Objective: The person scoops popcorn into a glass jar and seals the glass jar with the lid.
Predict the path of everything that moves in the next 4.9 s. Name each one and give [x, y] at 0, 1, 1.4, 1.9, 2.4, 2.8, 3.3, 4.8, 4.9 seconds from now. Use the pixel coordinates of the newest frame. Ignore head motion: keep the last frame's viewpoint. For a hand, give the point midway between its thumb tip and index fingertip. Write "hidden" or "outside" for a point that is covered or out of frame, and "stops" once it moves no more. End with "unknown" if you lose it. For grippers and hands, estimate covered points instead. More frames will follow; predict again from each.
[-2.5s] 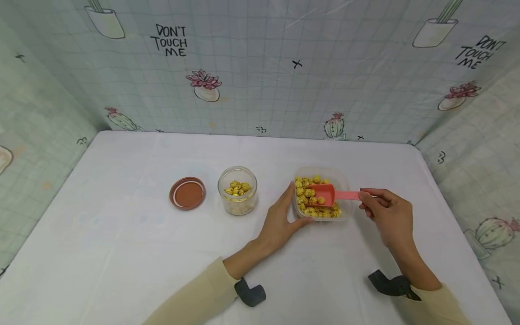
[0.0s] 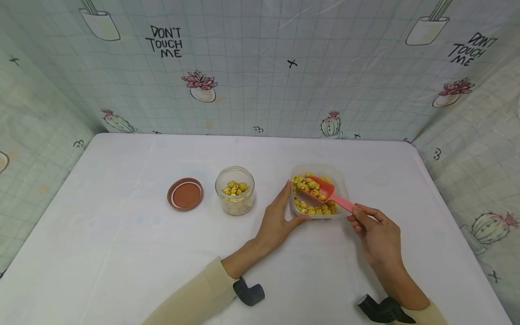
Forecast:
pink plastic scoop: [327, 192] [331, 189] [328, 187] [318, 184] [299, 182] [282, 181] [273, 176] [257, 168] [256, 169]
left hand: [298, 198] [292, 204] [271, 218] [230, 224] [222, 191] [230, 190] stops
right hand: [351, 206] [360, 202] [357, 198] [350, 194] [333, 189] [317, 183] [305, 172] [277, 155] [276, 155]

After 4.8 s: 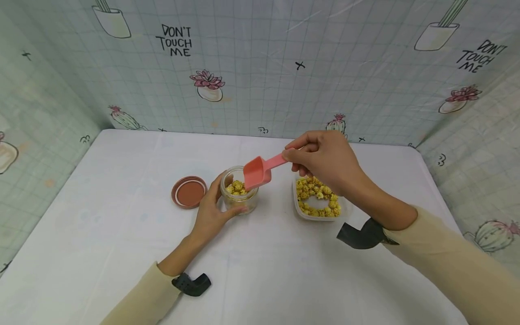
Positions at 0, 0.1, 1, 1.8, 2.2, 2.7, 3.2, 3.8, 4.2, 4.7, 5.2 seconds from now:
pink plastic scoop: [264, 168] [263, 169] [278, 165] [319, 174] [336, 179] [348, 181] [351, 184] [350, 188] [345, 198] [337, 202] [328, 204]
left hand: [235, 191] [235, 191] [232, 190] [229, 207] [245, 226] [293, 211] [299, 200] stops
right hand: [284, 156] [283, 156] [308, 152] [354, 163] [371, 172] [381, 172] [374, 172] [364, 175] [365, 183] [365, 196] [356, 200]

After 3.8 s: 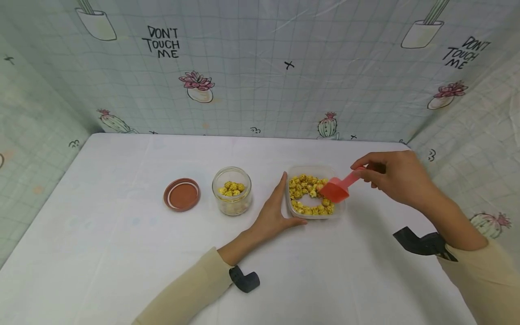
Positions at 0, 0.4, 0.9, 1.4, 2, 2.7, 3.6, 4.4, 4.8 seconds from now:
pink plastic scoop: [340, 186] [336, 197] [329, 201] [320, 202] [321, 206] [321, 201] [320, 198] stops
right hand: [354, 172] [355, 181] [356, 194] [348, 198] [348, 207] [349, 203] stops

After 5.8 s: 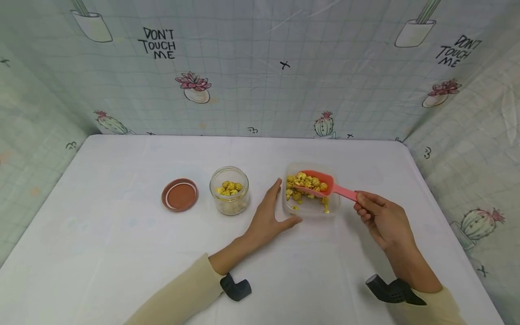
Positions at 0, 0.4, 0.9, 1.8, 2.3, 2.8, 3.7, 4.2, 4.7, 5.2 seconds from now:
pink plastic scoop: [327, 186] [321, 182] [302, 177] [267, 175] [262, 172] [259, 168] [258, 164] [264, 165] [300, 174] [331, 180]
left hand: [289, 198] [279, 211] [233, 202] [220, 189] [222, 190] [221, 190] [221, 191] [219, 190] [213, 193] [231, 206]
right hand: [354, 193] [350, 188] [334, 179] [299, 172] [292, 164] [287, 155] [281, 149] [293, 149] [331, 163] [361, 170]

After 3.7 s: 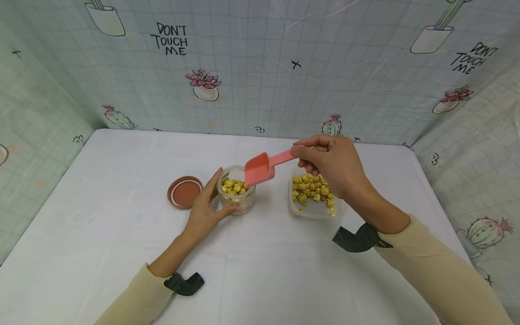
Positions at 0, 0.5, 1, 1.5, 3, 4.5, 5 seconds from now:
pink plastic scoop: [267, 164] [273, 165] [309, 176] [340, 182] [346, 180] stops
left hand: [228, 190] [227, 188] [222, 192] [240, 206] [292, 206] [298, 198] [299, 197]
right hand: [291, 149] [304, 150] [341, 165] [371, 174] [357, 165] [348, 169] [360, 171]

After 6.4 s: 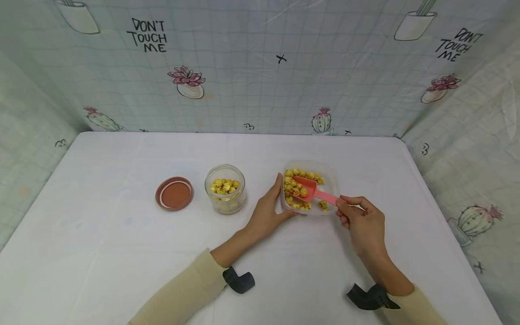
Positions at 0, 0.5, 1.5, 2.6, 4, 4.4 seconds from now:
pink plastic scoop: [313, 192] [311, 190] [318, 189] [313, 188] [317, 183] [324, 180]
right hand: [338, 199] [334, 201] [342, 200] [337, 197] [343, 192] [349, 191]

